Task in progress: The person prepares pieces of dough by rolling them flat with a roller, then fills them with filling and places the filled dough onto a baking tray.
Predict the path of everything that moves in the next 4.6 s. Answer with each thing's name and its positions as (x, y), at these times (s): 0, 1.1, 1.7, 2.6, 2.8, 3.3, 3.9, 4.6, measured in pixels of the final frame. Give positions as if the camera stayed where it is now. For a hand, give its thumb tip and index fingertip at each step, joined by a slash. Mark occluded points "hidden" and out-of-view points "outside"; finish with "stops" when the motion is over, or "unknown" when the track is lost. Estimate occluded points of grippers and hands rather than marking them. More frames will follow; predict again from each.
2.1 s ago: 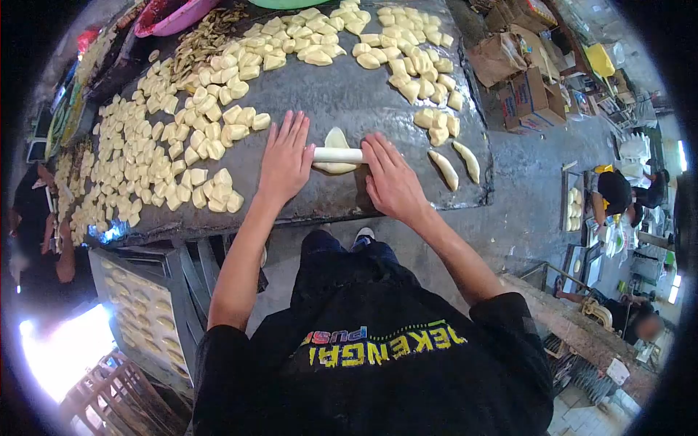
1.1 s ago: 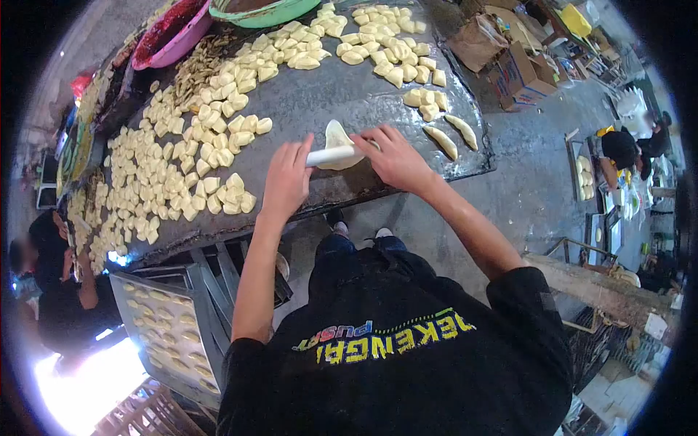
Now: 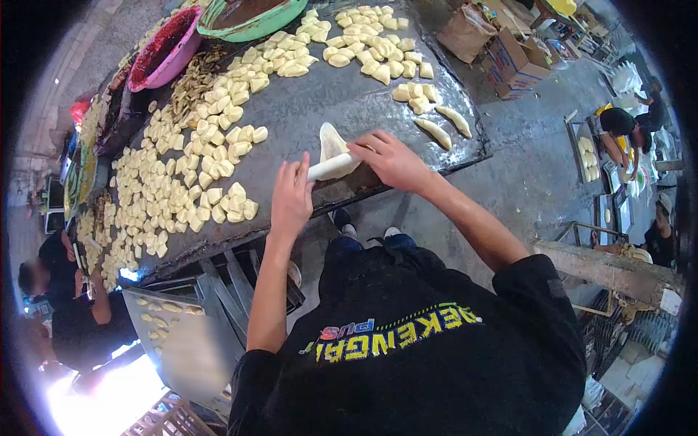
white rolling pin: (332, 165) (346, 107) (335, 67) (337, 56) stops
pale dough piece: (335, 150) (337, 155) (329, 134) (399, 78) (445, 87) stops
left hand: (310, 181)/(308, 157) (323, 177)/(316, 169) (285, 100)/(273, 82) (298, 195)/(271, 175) (334, 182)/(312, 157) (254, 175)/(240, 157) (213, 218)/(197, 204) (417, 154)/(413, 141)
right hand: (371, 163)/(352, 147) (357, 164)/(355, 155) (342, 86)/(343, 79) (411, 69)/(403, 61) (469, 89)/(468, 87) (338, 92)/(335, 87) (230, 118)/(226, 111) (407, 187)/(396, 171)

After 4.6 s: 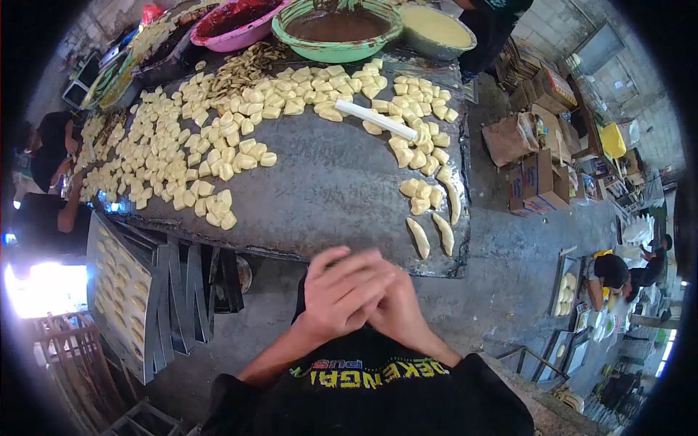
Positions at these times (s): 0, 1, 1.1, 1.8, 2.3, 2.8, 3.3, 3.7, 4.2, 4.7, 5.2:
pale dough piece: hidden hidden hidden (297, 28) (282, 210) (215, 178) (209, 171) (207, 172) (213, 170) (227, 173) (292, 202)
banana slice: hidden hidden hidden hidden hidden hidden hidden hidden (266, 75) (210, 148) (295, 204)
left hand: (373, 277)/(377, 264) (227, 167)/(226, 152) (226, 169)/(225, 156) (233, 166)/(236, 155) (262, 212)/(271, 213) (201, 177)/(213, 171) (196, 170)/(206, 165) (195, 172)/(203, 166) (202, 167)/(210, 164) (212, 168)/(222, 164) (283, 196)/(293, 188)
right hand: (356, 293)/(352, 278) (286, 24)/(303, 33) (287, 20)/(299, 33) (297, 10)/(293, 30) (293, 195)/(290, 203) (272, 70)/(272, 66) (269, 81)/(274, 79) (267, 80)/(273, 82) (261, 73)/(266, 75) (225, 143)/(215, 136) (325, 225)/(302, 210)

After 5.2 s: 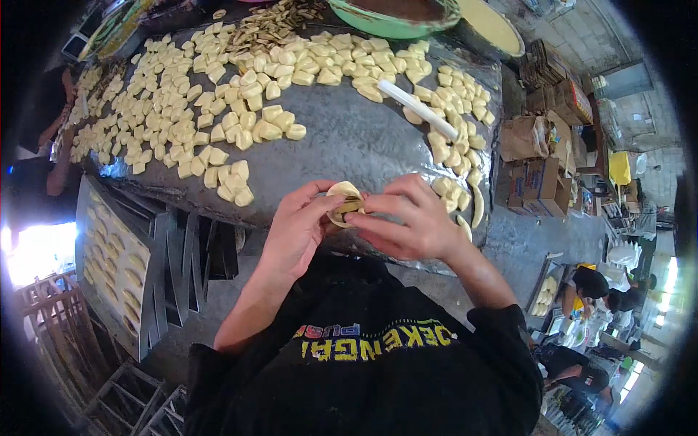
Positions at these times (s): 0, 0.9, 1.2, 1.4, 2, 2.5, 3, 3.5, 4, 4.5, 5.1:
pale dough piece: (345, 203) (346, 195) (331, 183) (338, 197) (351, 199) (348, 190) (351, 194) (354, 209) (349, 210) (343, 203) (348, 192)
left hand: (334, 195)/(344, 185) (330, 189)/(339, 190) (316, 180)/(323, 178) (320, 196)/(327, 192) (325, 194)/(325, 193) (319, 199)/(323, 176) (340, 195)/(337, 186) (342, 209)/(348, 200) (353, 209)/(350, 189) (338, 195)/(343, 192) (326, 194)/(325, 183)
right hand: (377, 232)/(361, 217) (351, 196)/(352, 191) (338, 184)/(341, 172) (349, 195)/(348, 186) (371, 206)/(376, 201) (364, 218)/(369, 189) (360, 197)/(365, 184) (367, 222)/(365, 208) (369, 212)/(368, 207) (362, 201)/(361, 198) (369, 204)/(374, 189)

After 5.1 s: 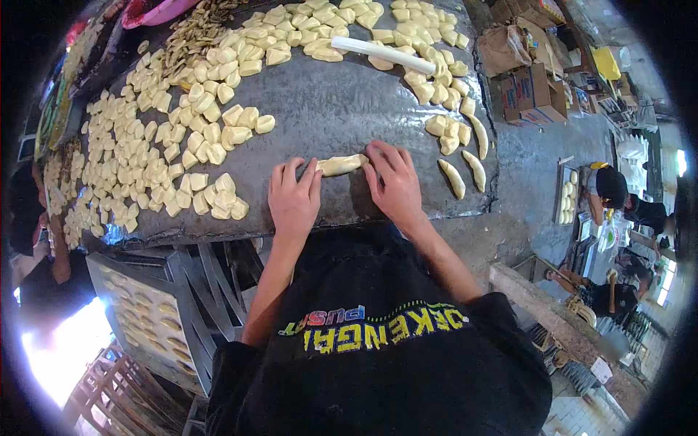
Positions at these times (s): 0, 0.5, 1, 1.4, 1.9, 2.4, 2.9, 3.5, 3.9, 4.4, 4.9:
white rolling pin: (383, 53) (381, 51) (333, 162) (329, 165) (334, 137) (337, 136) (335, 172) (336, 178) (337, 175) (364, 124) (365, 135)
left hand: (318, 176)/(313, 165) (326, 195)/(314, 165) (305, 199)/(304, 171) (312, 179)/(308, 147) (314, 109)/(290, 80) (307, 116)/(286, 86) (315, 189)/(306, 165) (311, 198)/(309, 174) (310, 192)/(307, 170) (328, 209)/(330, 181) (326, 187)/(319, 177)
right hand: (366, 170)/(366, 154) (393, 83)/(394, 57) (377, 157)/(363, 134) (356, 166)/(345, 140) (343, 107)/(351, 72) (373, 142)/(360, 123) (388, 182)/(370, 158) (383, 186)/(369, 163) (381, 182)/(366, 163) (401, 147)/(393, 126) (368, 180)/(369, 174)

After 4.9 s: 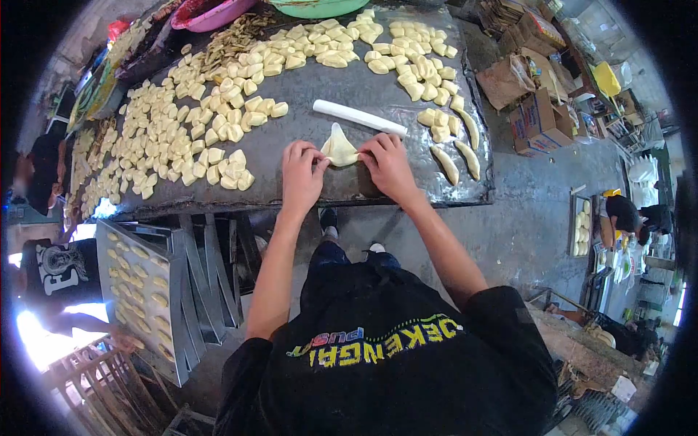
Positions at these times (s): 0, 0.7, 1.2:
white rolling pin: (360, 117) (332, 65) (342, 59)
pale dough piece: (339, 148) (339, 122) (346, 121)
left hand: (325, 164)/(319, 154) (285, 71)/(278, 53) (260, 147)/(247, 124)
right hand: (362, 158)/(363, 152) (365, 79)/(374, 72) (357, 114)/(354, 99)

